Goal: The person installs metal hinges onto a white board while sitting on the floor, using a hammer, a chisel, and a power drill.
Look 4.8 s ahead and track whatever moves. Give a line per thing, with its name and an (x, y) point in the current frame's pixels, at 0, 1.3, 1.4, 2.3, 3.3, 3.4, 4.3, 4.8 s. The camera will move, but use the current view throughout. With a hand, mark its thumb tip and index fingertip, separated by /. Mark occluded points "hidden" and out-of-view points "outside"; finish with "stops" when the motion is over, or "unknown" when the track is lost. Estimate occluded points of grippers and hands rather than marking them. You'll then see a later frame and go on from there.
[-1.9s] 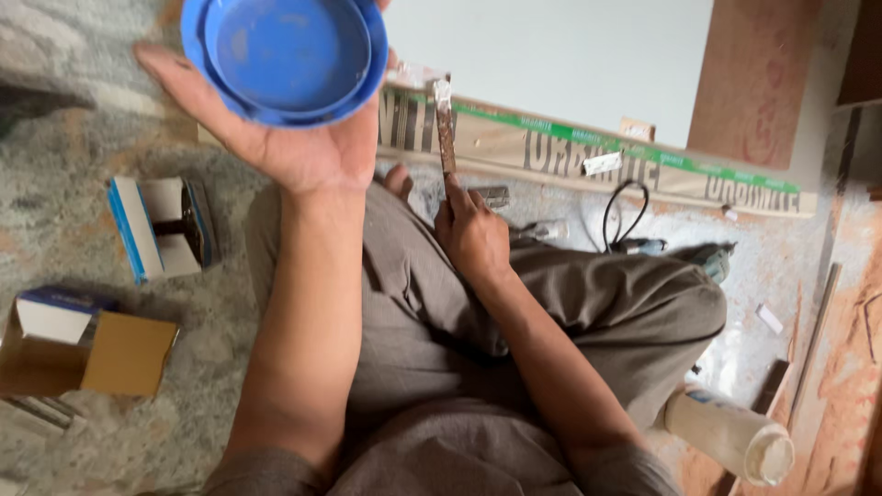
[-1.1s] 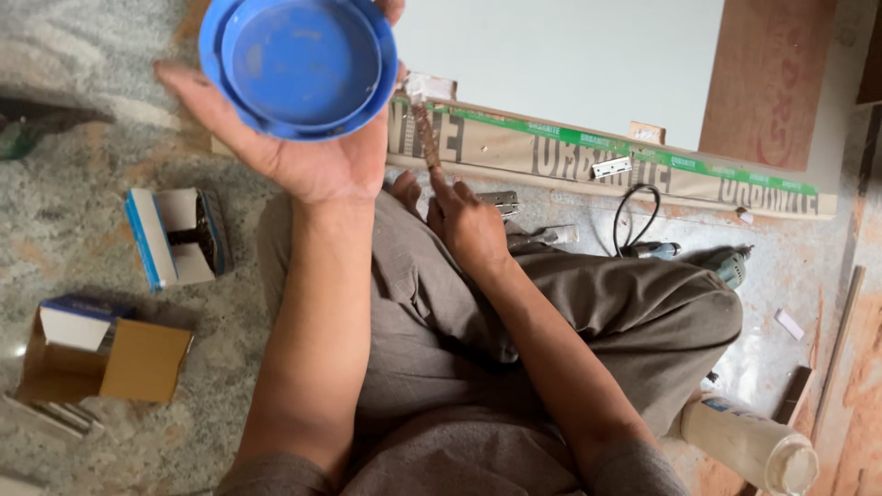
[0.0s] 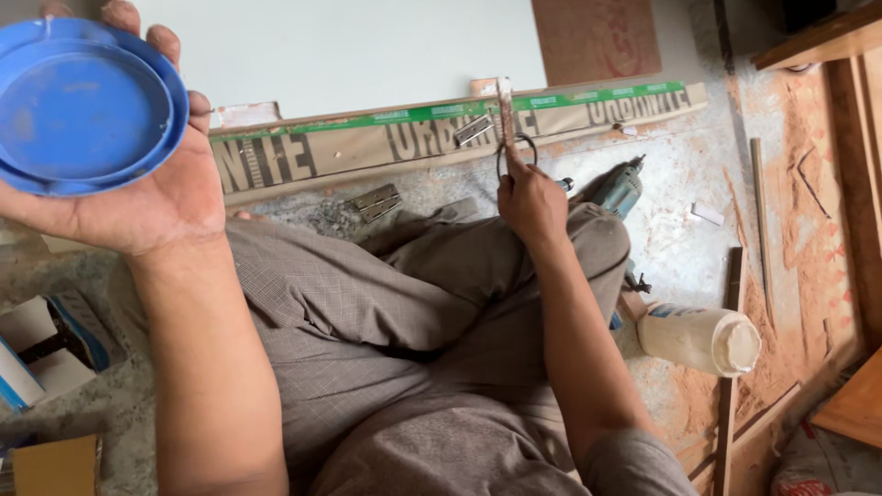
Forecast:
blue plastic lid: (80, 106) (121, 103) (118, 101) (120, 105) (131, 103) (128, 107) (127, 101) (141, 109)
thin glue spreader stick: (507, 124) (514, 125) (515, 125) (520, 139) (513, 128) (516, 131) (484, 144) (498, 157)
left hand: outside/(82, 43) (28, 174)/(130, 49) (21, 174)/(126, 46) (17, 188)/(127, 48) (34, 171)/(134, 50) (25, 174)/(128, 48) (25, 175)/(129, 42) (61, 158)/(148, 61)
right hand: (507, 181)/(509, 148) (531, 174)/(523, 157) (532, 177)/(523, 159) (534, 189)/(527, 165) (528, 179)/(525, 168) (528, 181)/(524, 159) (482, 206)/(485, 169) (498, 210)/(495, 189)

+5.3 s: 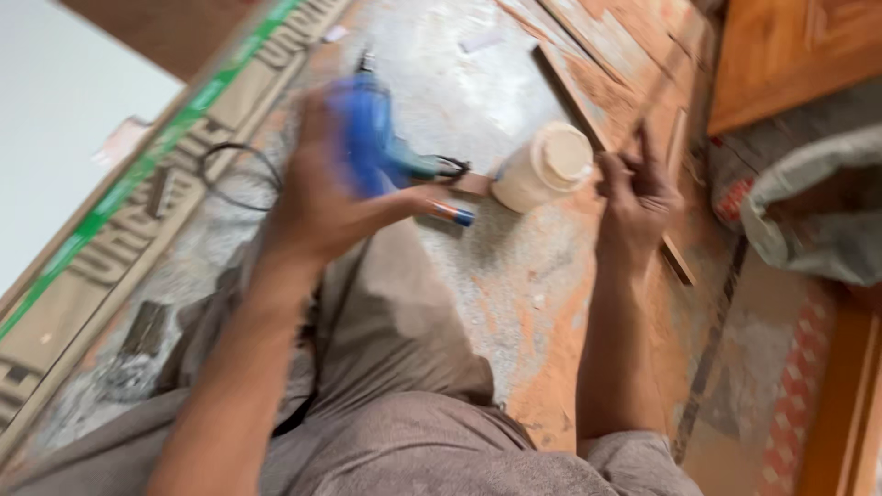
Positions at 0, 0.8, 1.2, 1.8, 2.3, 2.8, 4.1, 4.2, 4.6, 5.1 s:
blue plastic lid: (361, 138) (603, 217) (595, 210) (577, 190) stops
thin glue spreader stick: (656, 94) (639, 190) (638, 190) (614, 207) (574, 190) stops
steel butt hinge: (160, 192) (160, 192) (160, 192) (160, 192) (160, 192) (165, 228) (111, 174) (116, 174) (120, 168) (130, 161)
left hand: (417, 213)/(361, 110) (587, 236)/(597, 174) (585, 247)/(604, 175) (551, 268)/(515, 188) (128, 321)/(94, 305) outside outside outside outside outside
right hand: (603, 153)/(639, 114) (625, 243)/(643, 218) (623, 238)/(639, 215) (620, 248)/(627, 237) (479, 191)/(467, 170) (166, 217)/(150, 221) (105, 180)/(120, 182) (113, 183)/(124, 184) (118, 173)/(119, 176) (146, 158)/(120, 107)

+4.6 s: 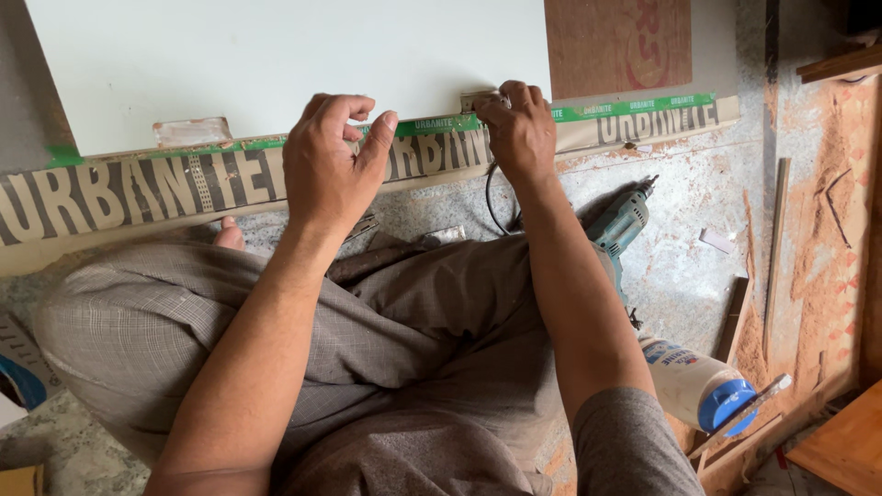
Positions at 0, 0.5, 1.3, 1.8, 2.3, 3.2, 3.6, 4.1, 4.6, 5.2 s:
steel butt hinge: (364, 223) hidden hidden hidden (345, 217) (156, 152) (164, 145) (175, 135) (173, 141) (194, 149)
left hand: (396, 117)/(371, 112) (402, 122)/(374, 115) (398, 119)/(372, 112) (361, 95)/(339, 92) outside outside outside outside outside outside
right hand: (485, 105)/(483, 106) (498, 107)/(524, 66) (474, 109)/(530, 62) (467, 120)/(530, 74) (372, 224)/(349, 212) (189, 157)/(176, 141) (199, 154)/(179, 140) (180, 153)/(199, 121) (204, 152)/(209, 109) (196, 169)/(223, 107)

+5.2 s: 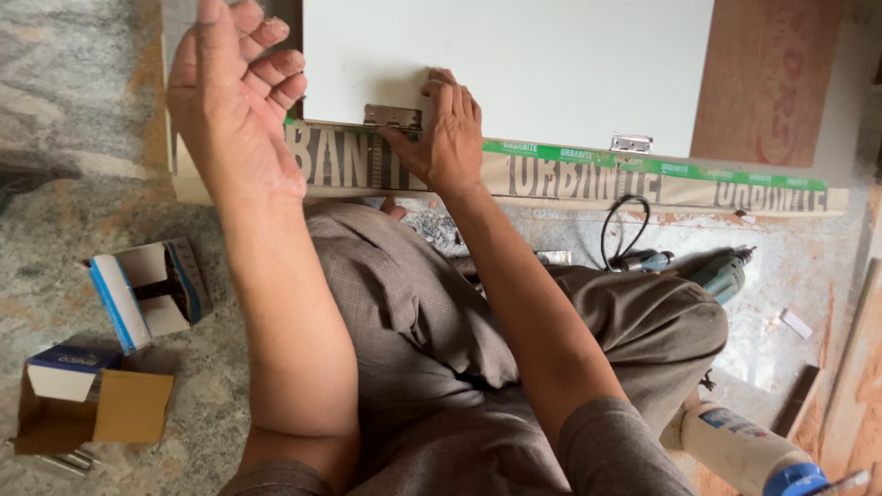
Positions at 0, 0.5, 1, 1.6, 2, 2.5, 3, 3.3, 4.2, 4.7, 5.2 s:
steel butt hinge: (631, 143) (631, 143) (631, 143) (631, 143) (612, 160) (609, 166) (603, 168) (605, 169) (601, 172) stops
steel butt hinge: (393, 118) (414, 128) stops
ball-peen hammer with wooden handle: (648, 260) (658, 314) (667, 364) (737, 335) (685, 252) (676, 234) (675, 234) (659, 228) (656, 252) (665, 245) (655, 244)
left hand: (201, 14)/(246, 16) (325, 32)/(335, 43) unknown
right hand: (384, 135)/(429, 89) (496, 201)/(539, 158) (655, 369)/(663, 357) (733, 343)/(753, 340) (686, 242)/(694, 222) (664, 218)/(672, 198) (664, 219)/(670, 202) (645, 216)/(649, 197) (642, 246)/(651, 227) (640, 240)/(659, 230) (637, 240)/(653, 233)

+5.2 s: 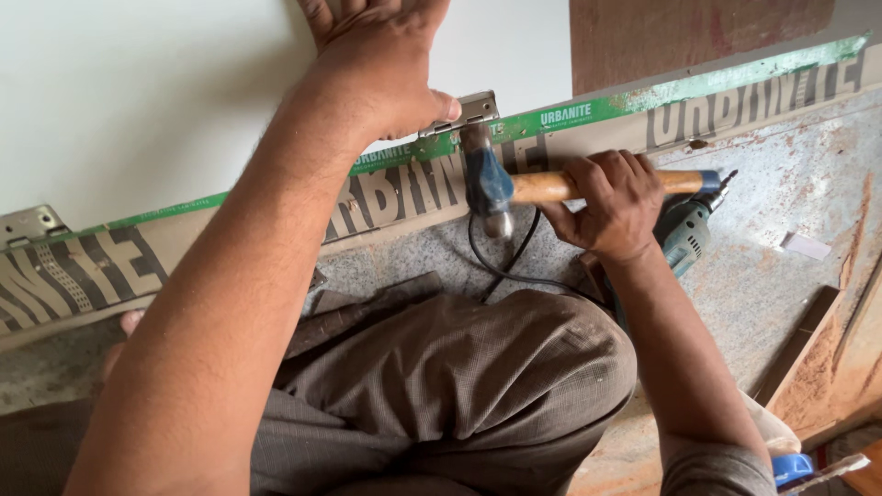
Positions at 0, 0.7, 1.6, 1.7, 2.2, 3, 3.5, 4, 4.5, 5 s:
ball-peen hammer with wooden handle: (582, 185) (589, 223) (581, 216) (604, 255) (615, 332) (614, 330) (616, 328) (622, 325) (627, 322) (635, 325)
left hand: (448, 115)/outside (450, 115)/outside (461, 105)/outside (456, 107)/outside (442, 143)/(466, 62) (506, 119)/(493, 22) (502, 123)/(488, 26) (547, 84)/(532, 53) (477, 127)/(446, 111) (452, 122)/(434, 106)
right hand: (539, 199)/(574, 172) (547, 242)/(581, 211) (529, 234)/(566, 204) (558, 259)/(584, 231) (551, 326)/(595, 299) (555, 317)/(606, 294) (556, 319)/(606, 292) (553, 314)/(609, 288) (562, 310)/(610, 285) (564, 311)/(616, 290)

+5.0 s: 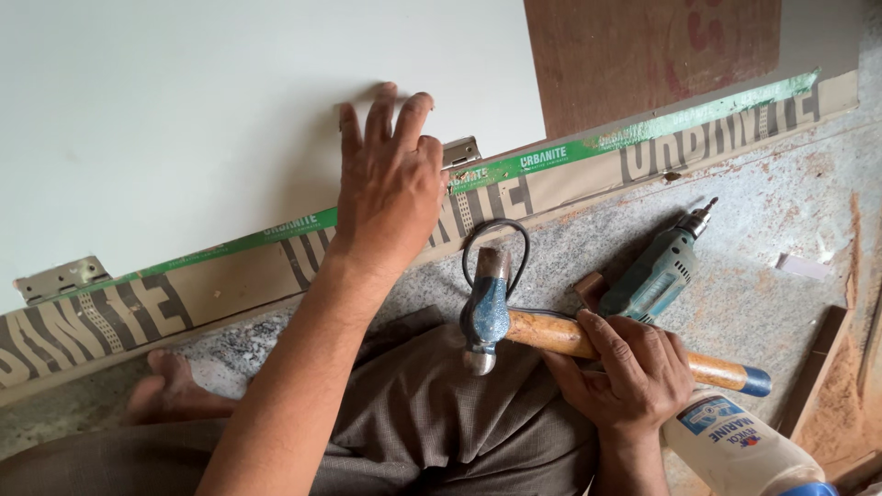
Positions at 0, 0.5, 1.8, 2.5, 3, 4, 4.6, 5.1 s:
ball-peen hammer with wooden handle: (609, 346) (612, 333) (596, 270) (591, 373) (603, 298) (645, 415) (648, 413) (653, 412)
dark-handled chisel: (393, 332) (393, 332) (393, 332) (352, 323) (326, 387) (670, 164) (661, 140) (670, 120)
left hand: (440, 171)/(424, 158) (447, 168)/(423, 142) (247, 328)/(238, 319) (329, 344)/(311, 321) outside/(234, 462) (823, 248)/(810, 206) (821, 201)/(789, 164) (834, 177)/(793, 128)
right hand: (545, 336)/(589, 313) (554, 326)/(596, 302) (557, 264)/(576, 236) (504, 302)/(525, 291) (573, 291)/(598, 269) (623, 431)/(630, 412) (629, 431)/(634, 412) (636, 429)/(640, 417)

